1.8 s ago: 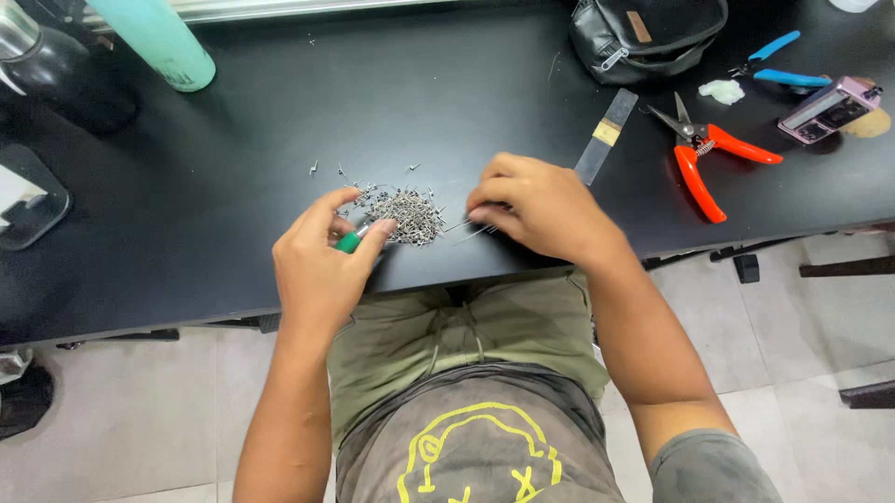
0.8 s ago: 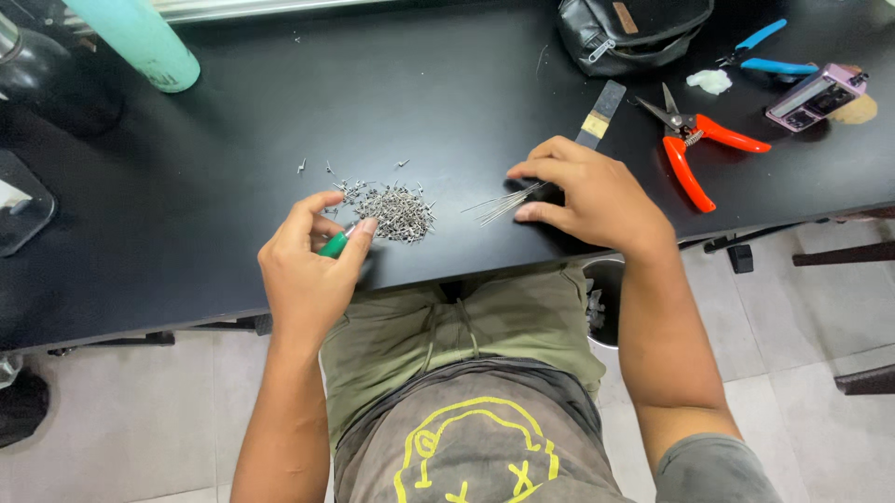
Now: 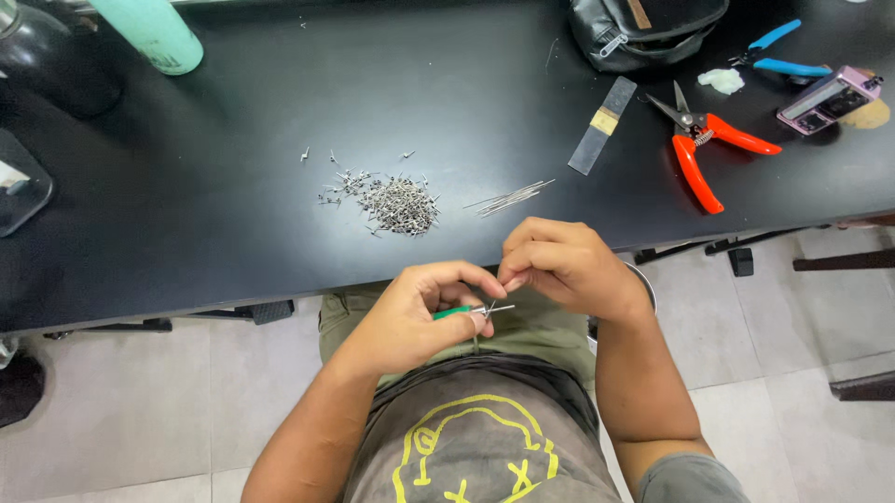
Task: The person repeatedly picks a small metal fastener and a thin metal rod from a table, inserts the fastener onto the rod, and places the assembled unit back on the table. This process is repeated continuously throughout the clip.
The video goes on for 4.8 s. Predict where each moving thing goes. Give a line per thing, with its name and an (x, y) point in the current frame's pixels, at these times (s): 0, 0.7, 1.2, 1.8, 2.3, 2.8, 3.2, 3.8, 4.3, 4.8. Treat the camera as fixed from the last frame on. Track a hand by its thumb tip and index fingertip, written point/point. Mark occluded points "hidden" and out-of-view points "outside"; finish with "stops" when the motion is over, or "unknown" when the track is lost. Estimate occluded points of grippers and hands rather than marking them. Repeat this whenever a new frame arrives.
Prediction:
green-handled tool with thin metal shaft: (459, 312) (448, 293) (458, 303) (458, 299) (456, 305) (441, 282) (373, 243) (460, 313) (452, 294) (461, 304)
green-handled twisting tool with brown collar: hidden (516, 278) (502, 297) (496, 288) (501, 298) (553, 234) (544, 245) (531, 263) (518, 280) (502, 295)
thin metal rod: (492, 303) (465, 263) (480, 278) (474, 302) (476, 305) hidden hidden hidden hidden hidden
thin metal rod: hidden hidden hidden hidden hidden hidden hidden (501, 295) (468, 262) (478, 291)
left hand: (483, 320)/(503, 294) (470, 305)/(472, 275) (473, 311)/(470, 281) (456, 294)/(471, 290) (460, 304)/(476, 294) (460, 298)/(466, 222) (413, 223)/(393, 195) (486, 320)/(505, 295) (475, 303)/(478, 275) (477, 316)/(488, 274)
right hand: (500, 277)/(505, 281) (519, 285)/(516, 278) (516, 275)/(533, 309) (504, 277)/(492, 278) (498, 306)/(489, 296) (542, 252)/(533, 221) (525, 195)/(525, 192) (510, 270)/(511, 276) (520, 289)/(516, 276) (509, 267)/(524, 314)

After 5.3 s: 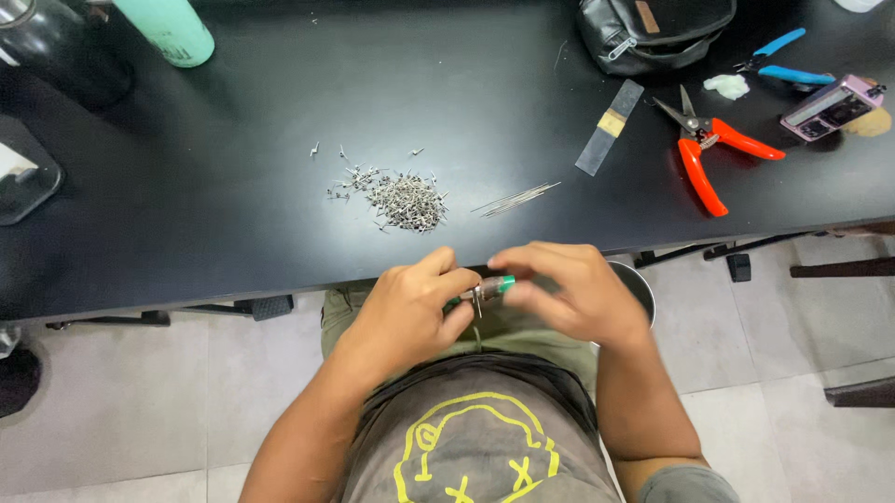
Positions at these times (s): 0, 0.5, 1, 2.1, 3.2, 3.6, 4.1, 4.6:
green-handled tool with thin metal shaft: (463, 296) (456, 300) (420, 254) (456, 285) (455, 294) (467, 304) (457, 300) (453, 296)
green-handled twisting tool with brown collar: (499, 285) (503, 293) (568, 213) hidden (497, 286) (506, 297) (497, 289) (499, 284)
thin metal rod: hidden hidden hidden (505, 262) (481, 266) (488, 299) (476, 303) (479, 290)
left hand: (463, 296)/(474, 293) (465, 303)/(480, 293) (447, 264)/(436, 192) (472, 289)/(493, 259) (478, 306)/(483, 279) (472, 310)/(486, 286) (461, 297)/(471, 295) (466, 303)/(483, 252)
right hand: (506, 286)/(495, 272) (500, 299)/(486, 284) (548, 228)/(541, 185) (517, 235)/(515, 241) (517, 296)/(511, 308) (514, 263)/(533, 308) (501, 311)/(489, 290) (495, 284)/(493, 283)

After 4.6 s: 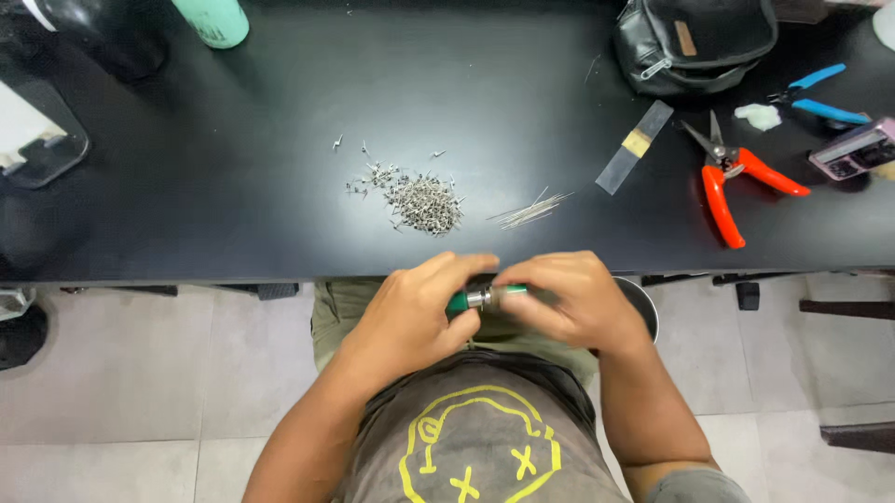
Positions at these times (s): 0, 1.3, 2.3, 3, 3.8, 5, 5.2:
green-handled tool with thin metal shaft: (460, 300) (465, 300) (456, 304) (451, 310) (463, 303) (384, 212) (376, 193)
green-handled twisting tool with brown collar: (508, 293) hidden (533, 306) (497, 311) (493, 300) hidden hidden
left hand: (472, 308)/(495, 260) (491, 309)/(509, 285) (481, 317)/(486, 284) (473, 317)/(484, 293) (462, 301)/(482, 292) (417, 209)/(403, 181) (429, 192)/(376, 167)
right hand: (503, 294)/(502, 291) (545, 225)/(550, 227) (530, 313)/(523, 305) (504, 318)/(495, 326) (503, 277)/(518, 320) (561, 202)/(551, 183) (542, 197)/(547, 201)

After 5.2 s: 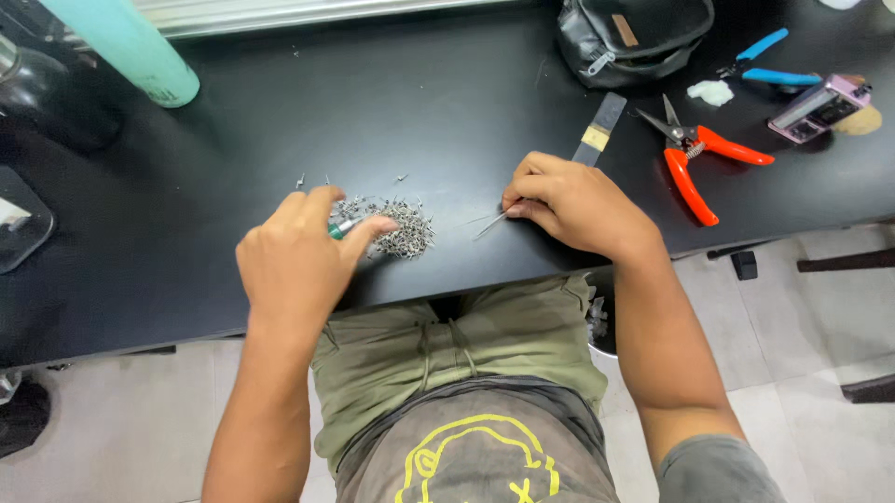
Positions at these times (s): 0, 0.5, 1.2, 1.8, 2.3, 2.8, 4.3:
green-handled tool with thin metal shaft: (340, 231) (428, 327) (429, 311) (445, 323) (444, 319) (446, 322) (442, 329)
green-handled twisting tool with brown collar: hidden hidden (499, 296) (489, 316) (481, 311) (480, 313) hidden
thin metal rod: (491, 225) (483, 308) (443, 277) (466, 298) (463, 314) (459, 323) hidden
left hand: (392, 221)/(336, 205) (448, 333)/(470, 297) (449, 318)/(453, 290) (462, 332)/(456, 302) (446, 316)/(471, 291) (442, 321)/(456, 317) (467, 337)/(484, 297)
right hand: (507, 207)/(513, 210) (492, 283)/(493, 283) (496, 304)/(487, 291) (496, 298)/(511, 333) (482, 288)/(504, 329) (479, 331)/(471, 312) (491, 293)/(495, 295)

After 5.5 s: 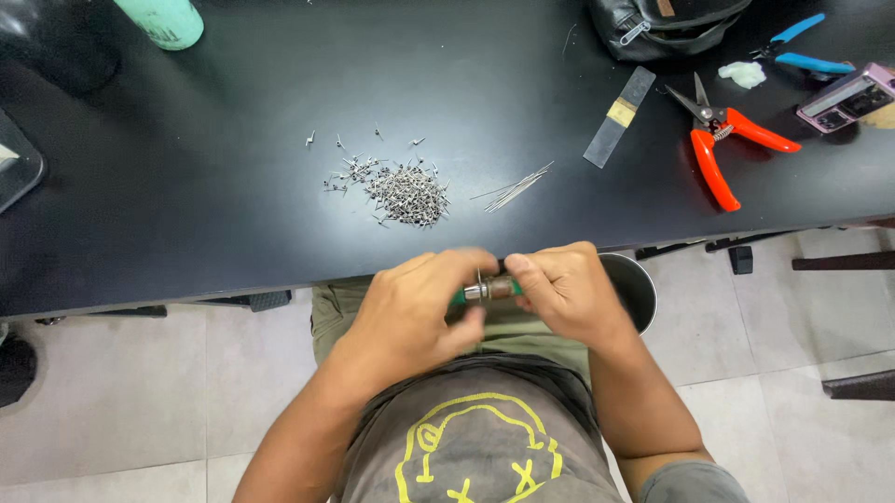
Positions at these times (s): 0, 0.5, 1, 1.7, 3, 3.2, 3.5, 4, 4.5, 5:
green-handled tool with thin metal shaft: (463, 296) (457, 293) (456, 294) (361, 205) (448, 285) (448, 291) (459, 296) (462, 295) (469, 294) (458, 287)
green-handled twisting tool with brown collar: (505, 286) (496, 281) (503, 283) hidden (525, 272) (503, 280) (506, 291) (504, 289) (503, 285) (512, 277)
thin metal rod: hidden hidden hidden hidden (474, 268) (476, 274) (485, 276) (485, 281) (486, 290) hidden
left hand: (476, 307)/(491, 264) (461, 289)/(472, 287) (464, 294)/(487, 273) (397, 194)/(374, 162) (473, 294)/(474, 267) (473, 300)/(474, 273) (476, 309)/(469, 282) (465, 295)/(491, 247) (466, 292)/(485, 281) (463, 301)/(482, 229)
right hand: (512, 257)/(529, 307) (501, 294)/(494, 269) (501, 292)/(494, 278) (541, 184)/(533, 164) (525, 281)/(522, 272) (518, 287)/(510, 298) (517, 281)/(516, 292) (510, 273)/(517, 299) (511, 266)/(516, 300) (513, 281)/(504, 272)

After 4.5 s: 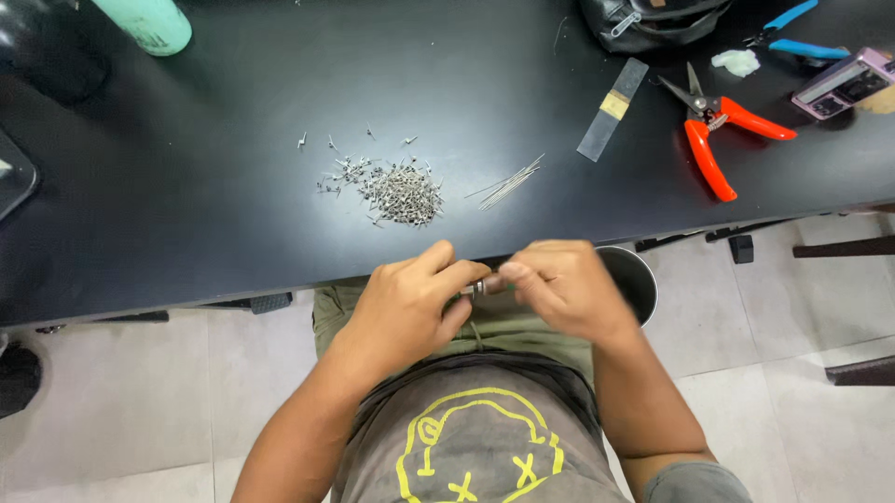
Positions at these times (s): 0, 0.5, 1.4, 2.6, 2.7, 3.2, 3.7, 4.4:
green-handled tool with thin metal shaft: (463, 292) (452, 286) (452, 286) (438, 293) (436, 293) (443, 304) (454, 297) (462, 295)
thin metal rod: hidden hidden hidden (464, 280) (463, 277) (475, 277) (466, 305) (476, 293)
left hand: (460, 290)/(478, 279) (458, 299)/(474, 227) (475, 294)/(491, 263) (461, 300)/(464, 271) (460, 301)/(463, 272) (466, 314)/(472, 287) (452, 296)/(464, 292) (457, 289)/(475, 285)
right hand: (503, 263)/(510, 297) (507, 278)/(497, 269) (523, 205)/(525, 209) (525, 280)/(513, 290) (525, 278)/(512, 285) (500, 302)/(497, 319) (492, 310)/(483, 294) (503, 270)/(490, 284)

